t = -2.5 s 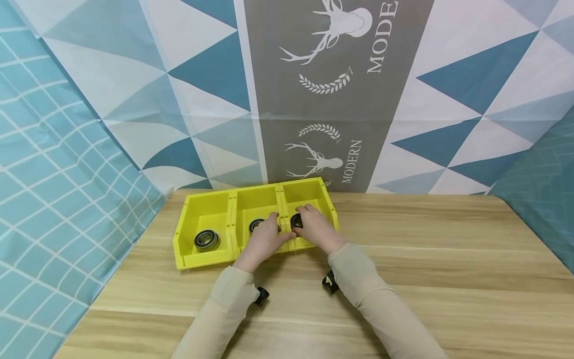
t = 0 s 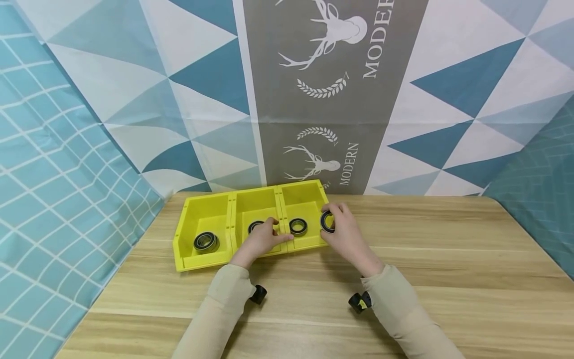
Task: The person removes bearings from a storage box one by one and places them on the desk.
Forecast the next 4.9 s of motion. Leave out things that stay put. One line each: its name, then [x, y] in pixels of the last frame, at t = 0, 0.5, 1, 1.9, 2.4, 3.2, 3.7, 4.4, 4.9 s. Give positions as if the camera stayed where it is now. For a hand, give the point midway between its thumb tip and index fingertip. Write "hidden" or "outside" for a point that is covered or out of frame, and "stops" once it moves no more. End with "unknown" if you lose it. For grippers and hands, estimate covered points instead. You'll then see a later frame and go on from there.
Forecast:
black and silver ring bearing: [329, 221] [350, 221] [356, 228] [354, 242] [353, 246] [352, 247] [351, 248] [358, 250] [358, 250]
right hand: [318, 223] [338, 222] [347, 229] [348, 248] [347, 253] [345, 254] [345, 255] [305, 220] [285, 221]

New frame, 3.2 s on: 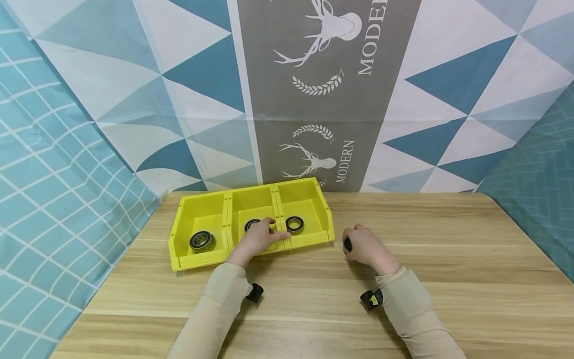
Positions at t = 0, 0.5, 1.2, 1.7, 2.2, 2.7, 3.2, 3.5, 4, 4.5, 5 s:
right hand: [341, 252] [341, 252] [301, 218] [281, 219] [279, 226] [279, 228] [280, 228] [280, 227] [280, 225] [282, 222] [287, 222]

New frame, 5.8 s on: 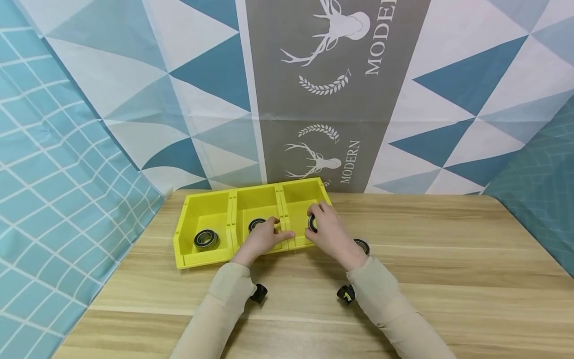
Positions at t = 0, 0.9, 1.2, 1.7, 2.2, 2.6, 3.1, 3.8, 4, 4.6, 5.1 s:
black and silver ring bearing: [313, 222] [353, 235] [355, 245] [351, 254] [366, 252] [371, 257] [373, 264] [373, 265] [373, 265] [375, 267] [378, 270]
left hand: [281, 228] [281, 229] [281, 228] [281, 228] [281, 228] [281, 228] [281, 229] [282, 229] [282, 229] [281, 229] [269, 222]
right hand: [305, 224] [344, 238] [347, 248] [342, 258] [357, 259] [364, 265] [370, 268] [369, 268] [368, 269] [367, 269] [346, 226]

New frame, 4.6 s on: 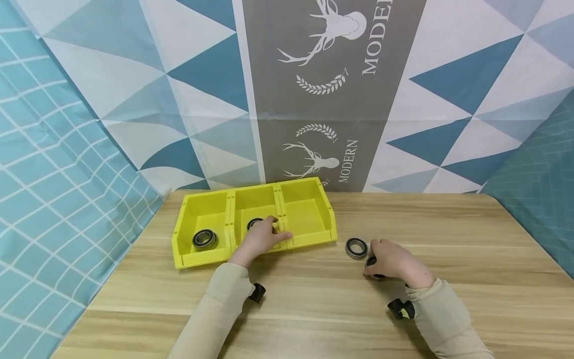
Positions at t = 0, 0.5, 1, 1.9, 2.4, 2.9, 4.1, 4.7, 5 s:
black and silver ring bearing: [255, 225] [260, 226] [265, 227] [264, 226] [265, 225] [265, 224] [282, 232] [303, 246] [312, 249]
left hand: [279, 228] [267, 222] [265, 225] [264, 227] [261, 226] [262, 226] [284, 237] [304, 248] [312, 253]
right hand: [365, 268] [344, 225] [327, 214] stops

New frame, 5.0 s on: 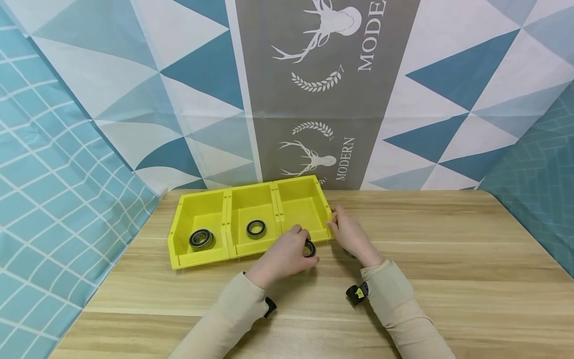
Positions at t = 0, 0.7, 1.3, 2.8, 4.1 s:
black and silver ring bearing: [309, 248] [323, 255] [322, 260] [322, 261] [315, 261]
left hand: [309, 252] [323, 260] [322, 265] [321, 265] [274, 209]

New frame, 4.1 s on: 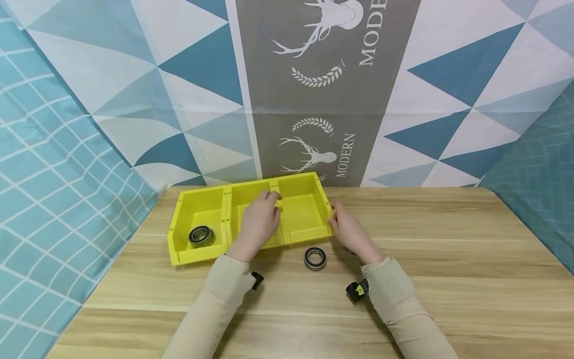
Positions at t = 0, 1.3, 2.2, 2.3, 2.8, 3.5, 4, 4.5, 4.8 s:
black and silver ring bearing: hidden hidden hidden hidden hidden [328, 260] [336, 275] [338, 290] [335, 289]
left hand: [273, 205] [259, 225] [258, 215] [259, 214] [257, 210] [324, 263] [332, 281] [333, 292] [331, 294]

